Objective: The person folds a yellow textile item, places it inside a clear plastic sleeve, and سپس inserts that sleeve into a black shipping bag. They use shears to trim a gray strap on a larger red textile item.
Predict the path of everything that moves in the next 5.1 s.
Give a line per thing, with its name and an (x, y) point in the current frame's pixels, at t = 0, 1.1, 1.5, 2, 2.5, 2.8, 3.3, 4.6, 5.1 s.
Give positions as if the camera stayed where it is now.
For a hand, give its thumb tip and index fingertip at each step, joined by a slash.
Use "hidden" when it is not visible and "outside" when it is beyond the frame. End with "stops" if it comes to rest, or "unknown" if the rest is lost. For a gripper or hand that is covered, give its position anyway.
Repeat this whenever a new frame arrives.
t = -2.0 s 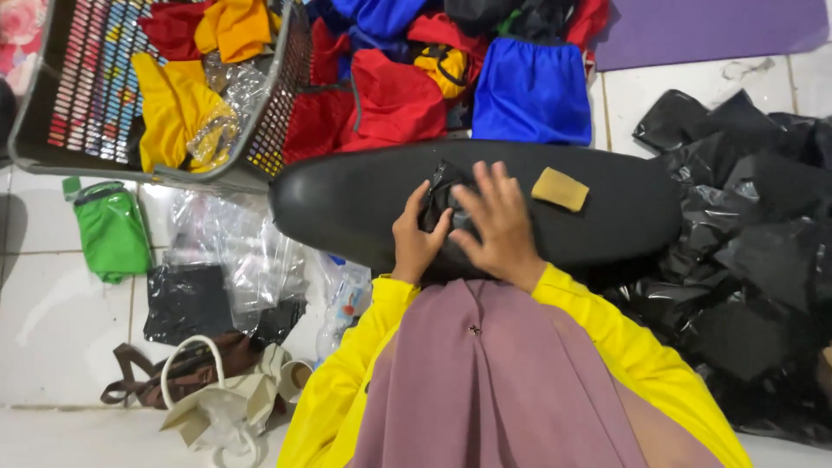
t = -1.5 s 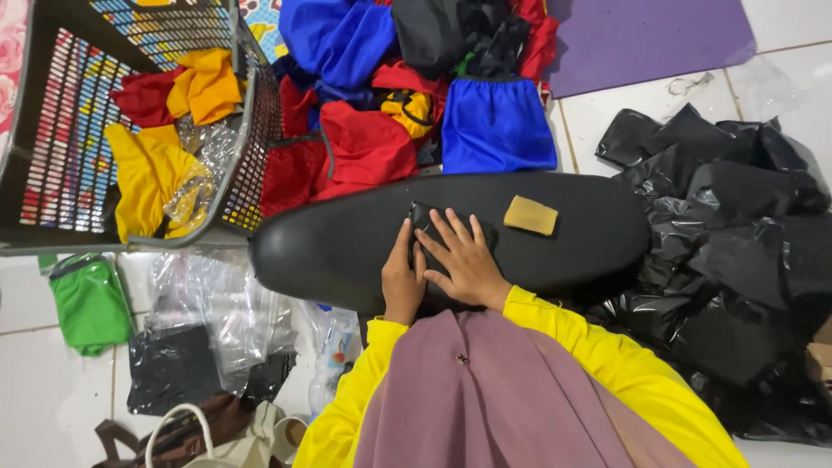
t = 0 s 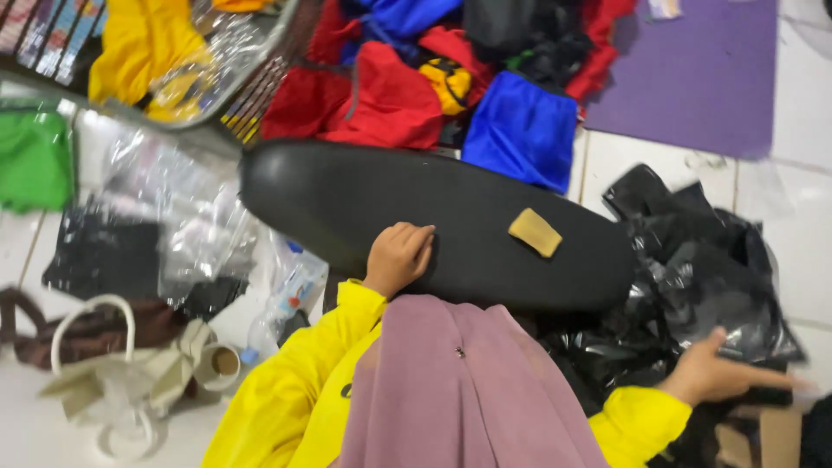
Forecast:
black plastic shipping bag: (728, 306) (703, 293) stops
red fabric cover with gray trim: (367, 104) (361, 103) (389, 121) (414, 148) (459, 150) (445, 126) (405, 246) (387, 214) (421, 220)
left hand: (429, 237)/(432, 229) (404, 119)/(378, 94) (465, 161)/(490, 143) (409, 99)/(368, 58) (394, 94)/(371, 70) (342, 101)/(334, 69) (303, 175)/(292, 129) (359, 185)/(357, 148) (383, 192)/(377, 158)
right hand: (723, 331)/(804, 392) (412, 219)/(415, 188) (446, 178)/(461, 167) (442, 252)/(451, 250) (575, 212)/(578, 204) (665, 244)/(674, 241) (639, 240)/(641, 224) (514, 230)/(519, 199) (527, 216)/(531, 189)

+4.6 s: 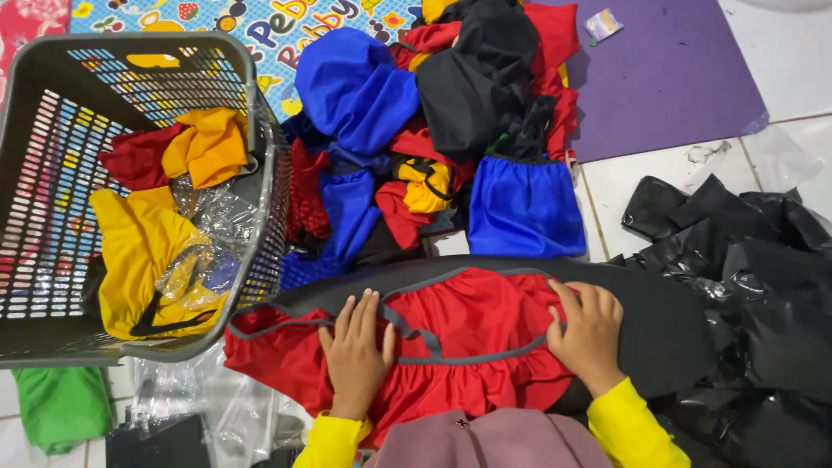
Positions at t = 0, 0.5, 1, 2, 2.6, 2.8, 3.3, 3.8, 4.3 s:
red fabric cover with gray trim: (426, 344) (466, 339) (471, 357) (405, 369) (439, 362) (440, 361) (433, 357) (425, 359) (431, 351)
left hand: (389, 328)/(375, 295) (415, 329)/(399, 298) (431, 342)/(414, 313) (375, 350)/(357, 321) (395, 348)/(381, 323) (402, 357)/(405, 339) (481, 387)/(469, 358) (477, 383)/(462, 356) (477, 380)/(465, 353)
right hand: (559, 316)/(552, 284) (566, 295)/(559, 267) (566, 288)/(555, 265) (537, 319)/(534, 292) (597, 305)/(607, 288) (601, 298)/(606, 285) (617, 418)/(623, 416) (593, 374)/(597, 375) (620, 399)/(610, 387)

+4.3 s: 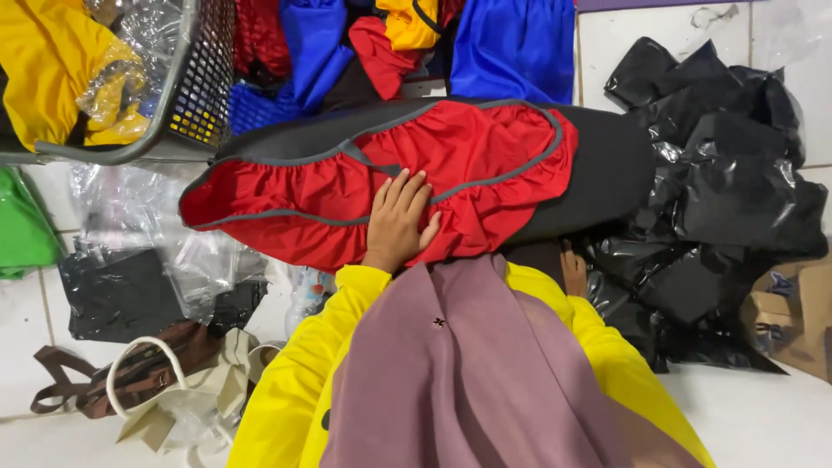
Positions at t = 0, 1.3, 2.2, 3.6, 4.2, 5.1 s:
red fabric cover with gray trim: (397, 182) (398, 184) (397, 203) (455, 239) (439, 226) (439, 220)
black-handled scissors: hidden (575, 217) (481, 201) (536, 213) (538, 165) (539, 161)
left hand: (440, 212)/(430, 186) (434, 215)/(427, 189) (330, 168)/(301, 134) (469, 227)/(485, 224) outside/(480, 345) outside/(433, 301)
right hand: (564, 259)/(558, 249) (554, 216)/(559, 209) (470, 188)/(466, 178) (482, 235)/(497, 197) (484, 189)/(505, 156) (488, 183)/(512, 153)

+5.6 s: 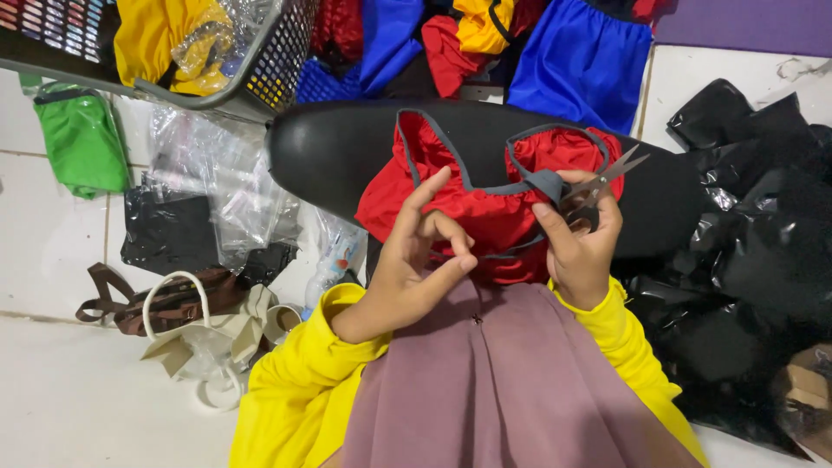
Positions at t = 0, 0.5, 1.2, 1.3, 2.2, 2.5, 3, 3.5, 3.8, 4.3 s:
red fabric cover with gray trim: (487, 214) (493, 228) (513, 224) (517, 219) (511, 77) (505, 76) (507, 88) (506, 93) (502, 67) (502, 62)
black-handled scissors: (595, 185) (579, 199) (614, 195) (631, 193) outside outside (588, 15) outside outside (595, 49)
left hand: (474, 259)/(442, 169) (498, 243)/(483, 230) (506, 212)/(513, 192) (523, 200)/(533, 185) outside outside outside (549, 14)/outside (550, 12)/outside (531, 11)/outside
right hand: (535, 202)/(565, 173) (525, 226)/(544, 188) (629, 249)/(627, 174) (615, 237)/(648, 157) outside (637, 10)/outside (550, 52)/outside (573, 22)/outside (611, 30)/outside (570, 77)/(609, 28)

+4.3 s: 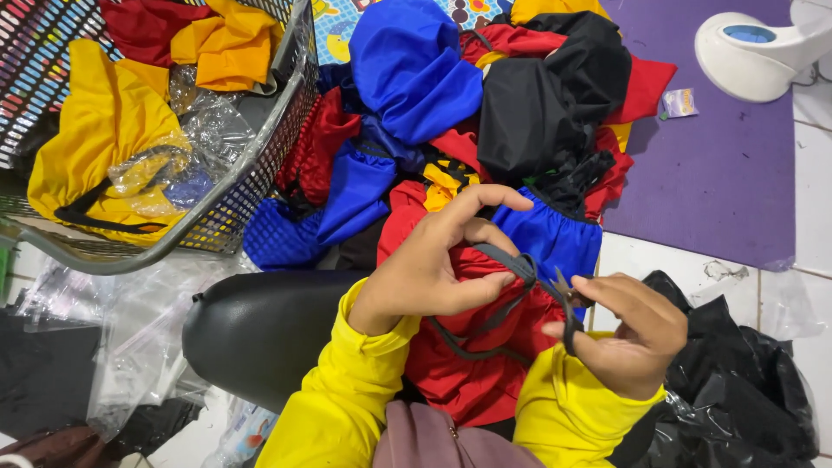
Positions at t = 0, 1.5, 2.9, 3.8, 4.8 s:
black-handled scissors: (566, 296) (541, 295) (540, 300) (543, 303) (548, 300)
left hand: (506, 276)/(527, 210) (501, 270)/(497, 209) (503, 281)/(518, 220) (509, 280)/(509, 220) (511, 275)/(509, 215)
right hand: (540, 316)/(580, 281) (520, 315)/(556, 290) (523, 318)/(555, 297) (520, 319)/(564, 298) (523, 313)/(565, 296)

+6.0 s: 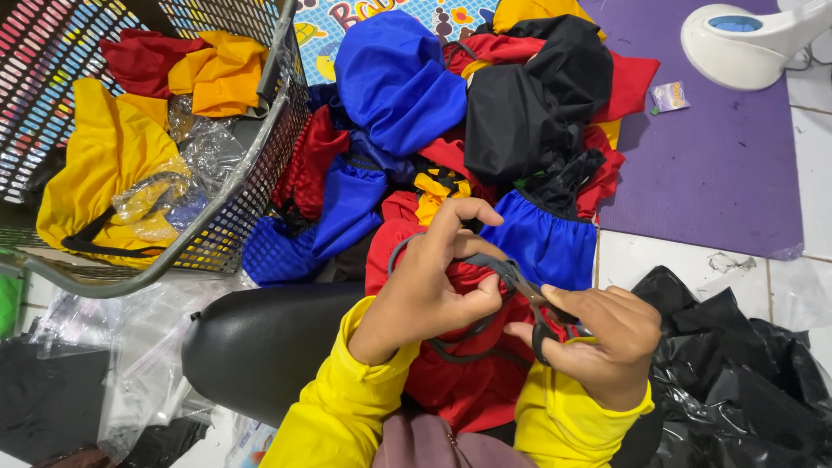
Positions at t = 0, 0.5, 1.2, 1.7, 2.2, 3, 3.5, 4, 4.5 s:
red fabric cover with gray trim: (462, 338) (463, 337) (462, 337) (464, 343) (472, 323) (456, 311) (456, 271) (466, 258) (444, 244)
black-handled scissors: (536, 302) (536, 298) (554, 294) (553, 276) (556, 285) (562, 287) (565, 281) (602, 251) (660, 294)
left hand: (493, 285)/(497, 227) (493, 276)/(487, 216) (493, 278)/(494, 220) (519, 302)/(527, 228) (466, 255)/(464, 204) (514, 269)/(520, 218) (489, 251)/(489, 239) (432, 213)/(438, 199) (518, 252)/(524, 244)
right hand: (507, 323)/(551, 295) (508, 312)/(545, 288) (524, 295)/(566, 284) (510, 304)/(548, 233) (518, 300)/(545, 236) (526, 301)/(551, 242) (527, 282)/(546, 237) (580, 229)/(610, 212) (604, 262)/(648, 262)

